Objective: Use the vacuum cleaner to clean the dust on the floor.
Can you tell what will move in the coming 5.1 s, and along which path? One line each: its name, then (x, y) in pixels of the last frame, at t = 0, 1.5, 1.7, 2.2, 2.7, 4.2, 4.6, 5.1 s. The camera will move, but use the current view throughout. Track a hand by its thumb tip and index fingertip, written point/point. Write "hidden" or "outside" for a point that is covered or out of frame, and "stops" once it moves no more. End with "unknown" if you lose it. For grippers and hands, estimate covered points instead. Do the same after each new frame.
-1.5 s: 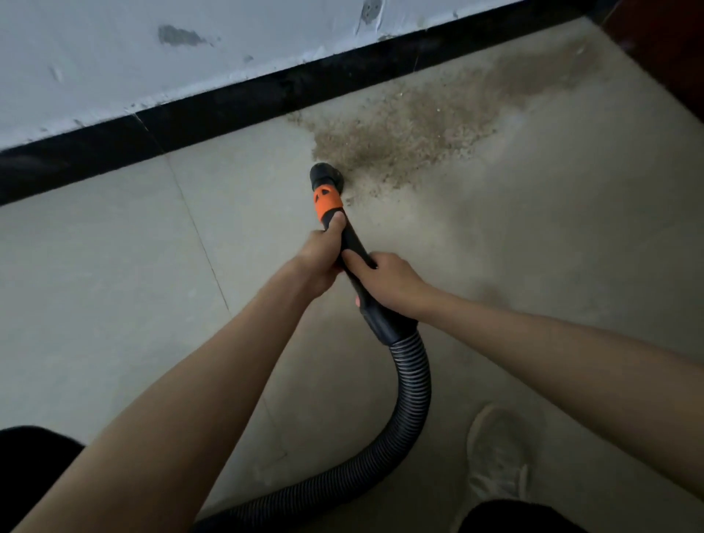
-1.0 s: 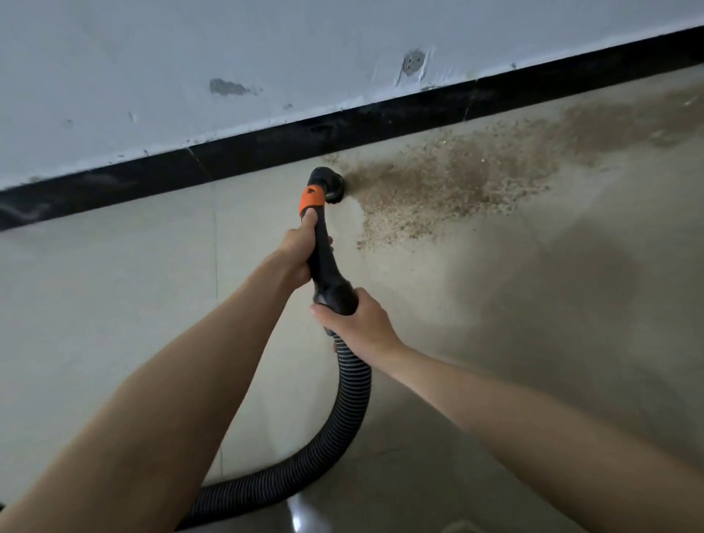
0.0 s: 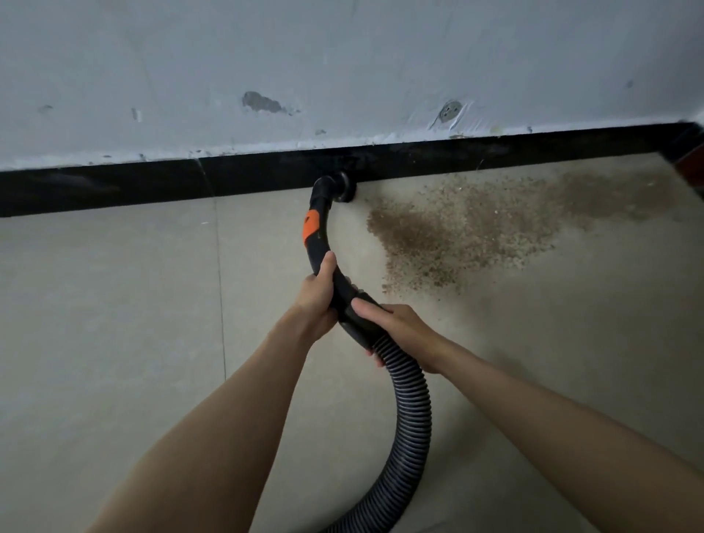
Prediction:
black and orange vacuum handle with nozzle and ribbed hose: (343, 295) (448, 260) (461, 259) (368, 264) (417, 266) (557, 249) (557, 242) (461, 273)
left hand: (334, 254)/(346, 278) (424, 211)/(413, 232) (437, 208)/(420, 229) (333, 217)/(322, 245) (386, 225)/(378, 245) (541, 198)/(511, 216) (549, 187)/(521, 208) (425, 221)/(414, 241)
right hand: (346, 305)/(356, 334) (470, 279)/(476, 288) (482, 277)/(488, 287) (403, 285)/(414, 280) (449, 287)/(454, 286) (597, 263)/(576, 279) (579, 256)/(571, 272) (495, 294)/(505, 303)

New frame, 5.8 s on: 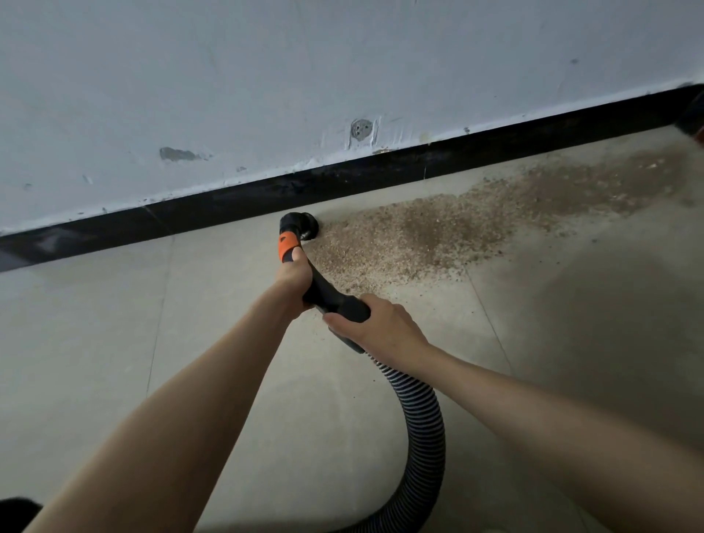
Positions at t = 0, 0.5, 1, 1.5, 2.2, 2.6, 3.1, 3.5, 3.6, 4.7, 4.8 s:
black and orange vacuum handle with nozzle and ribbed hose: (324, 292) (343, 288) (375, 283) (405, 270) (446, 251) (455, 255) (485, 244) (435, 247) (413, 248) (332, 320) (336, 319)
left hand: (299, 248)/(305, 270) (321, 242)/(323, 262) (352, 232)/(351, 252) (388, 221)/(386, 243) (436, 200)/(427, 222) (447, 203)/(438, 223) (480, 190)/(468, 211) (422, 195)/(417, 215) (399, 197)/(393, 221) (297, 274)/(305, 292) (301, 271)/(309, 290)
right hand: (324, 312)/(352, 321) (341, 306)/(370, 318) (374, 299)/(400, 318) (408, 283)/(425, 307) (454, 259)/(466, 288) (462, 263)/(473, 292) (486, 250)/(496, 277) (438, 256)/(450, 277) (415, 259)/(431, 279) (330, 345)/(362, 350) (335, 344)/(366, 349)

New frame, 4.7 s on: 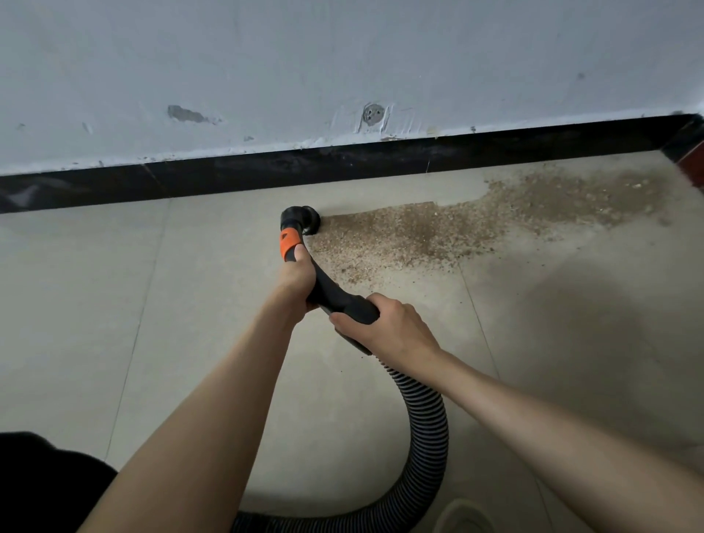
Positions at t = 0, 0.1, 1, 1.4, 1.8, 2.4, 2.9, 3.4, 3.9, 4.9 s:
black and orange vacuum handle with nozzle and ribbed hose: (331, 293) (335, 293) (403, 284) (431, 276) (459, 272) (492, 270) (485, 260) (380, 264) (328, 323) (377, 324)
left hand: (299, 247)/(304, 267) (303, 244)/(308, 266) (377, 235)/(379, 256) (407, 224)/(405, 245) (442, 220)/(436, 240) (480, 215)/(473, 241) (477, 205)/(468, 230) (353, 215)/(350, 237) (292, 275)/(301, 288) (347, 269)/(351, 289)
right hand: (331, 314)/(359, 323) (335, 313)/(364, 323) (406, 304)/(427, 323) (432, 293)/(454, 314) (462, 286)/(478, 310) (494, 282)/(503, 305) (489, 270)/(489, 292) (384, 280)/(404, 294) (331, 346)/(357, 348) (379, 351)/(401, 362)

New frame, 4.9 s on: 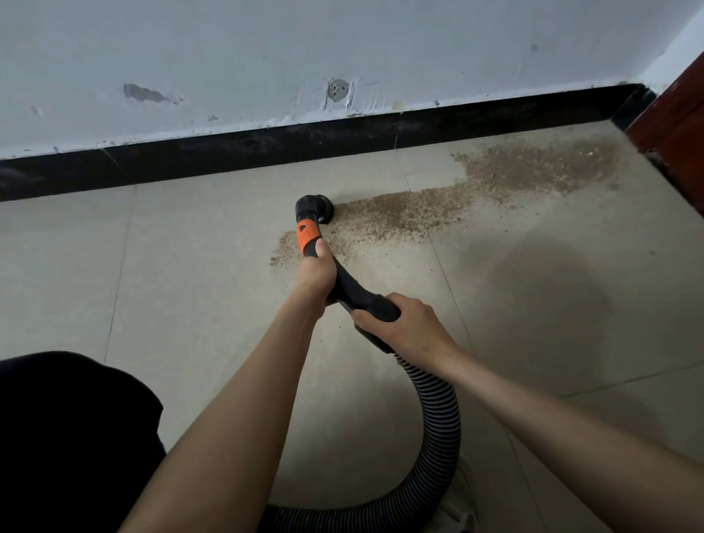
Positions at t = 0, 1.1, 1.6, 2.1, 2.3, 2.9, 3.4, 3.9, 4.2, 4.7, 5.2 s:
black and orange vacuum handle with nozzle and ribbed hose: (351, 290) (394, 275) (332, 282) (319, 322) (322, 322) (350, 312) (391, 302) (411, 275) (412, 255) (363, 257) (285, 265)
left hand: (320, 241)/(326, 262) (378, 221)/(380, 242) (300, 232)/(304, 251) (276, 274)/(284, 293) (281, 274)/(291, 293) (328, 266)/(336, 284) (375, 252)/(379, 277) (393, 227)/(398, 252) (396, 210)/(398, 236) (355, 218)/(357, 239) (264, 221)/(277, 247)
right hand: (352, 312)/(374, 322) (391, 290)/(409, 310) (334, 303)/(355, 314) (321, 346)/(346, 351) (325, 342)/(345, 352) (352, 322)/(383, 348) (394, 309)/(412, 342) (412, 280)/(431, 314) (411, 259)/(427, 291) (359, 269)/(372, 289) (280, 277)/(308, 307)

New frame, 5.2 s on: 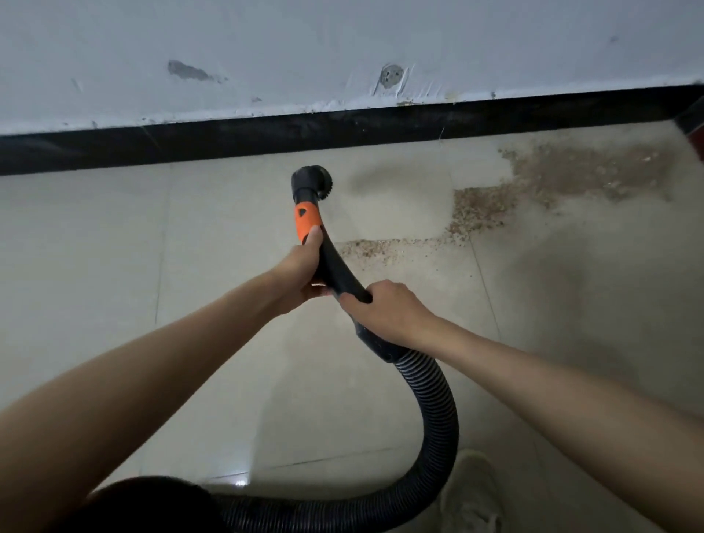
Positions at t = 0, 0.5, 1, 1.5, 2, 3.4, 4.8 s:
black and orange vacuum handle with nozzle and ribbed hose: (339, 275) (320, 368) (359, 373) (387, 375) (419, 350) (345, 396) (325, 382)
left hand: (318, 228)/(327, 252) (295, 321)/(311, 338) (336, 324)/(348, 343) (367, 317)/(375, 337) (401, 295)/(409, 321) (312, 338)/(325, 353) (294, 327)/(314, 348)
right hand: (336, 290)/(362, 321) (315, 392)/(347, 395) (352, 396)/(382, 417) (377, 397)/(403, 423) (409, 365)/(429, 394) (335, 420)/(376, 436) (323, 406)/(353, 426)

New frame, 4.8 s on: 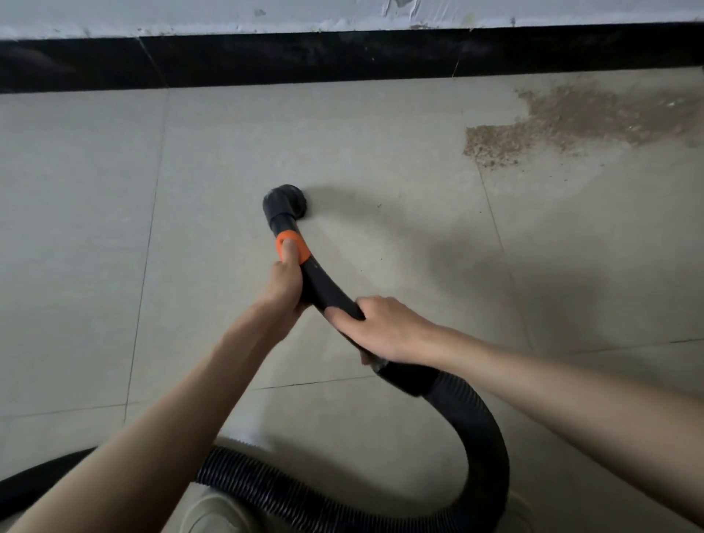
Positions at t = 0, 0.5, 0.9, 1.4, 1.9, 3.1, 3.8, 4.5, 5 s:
black and orange vacuum handle with nozzle and ribbed hose: (326, 291) (390, 287) (400, 254) (456, 265) (463, 290) (469, 346) (537, 287) (503, 199) (528, 193)
left hand: (294, 236)/(314, 262) (369, 234)/(382, 260) (391, 205)/(395, 236) (450, 218)/(454, 250) (461, 245)/(463, 277) (456, 291)/(465, 328) (546, 253)/(530, 281) (513, 165)/(488, 185) (537, 158)/(510, 179)
right hand: (323, 309)/(354, 335) (381, 296)/(401, 328) (390, 263)/(403, 301) (444, 271)/(452, 311) (461, 301)/(463, 339) (476, 359)/(485, 410) (533, 293)/(518, 331) (507, 214)/(503, 242) (528, 201)/(538, 230)

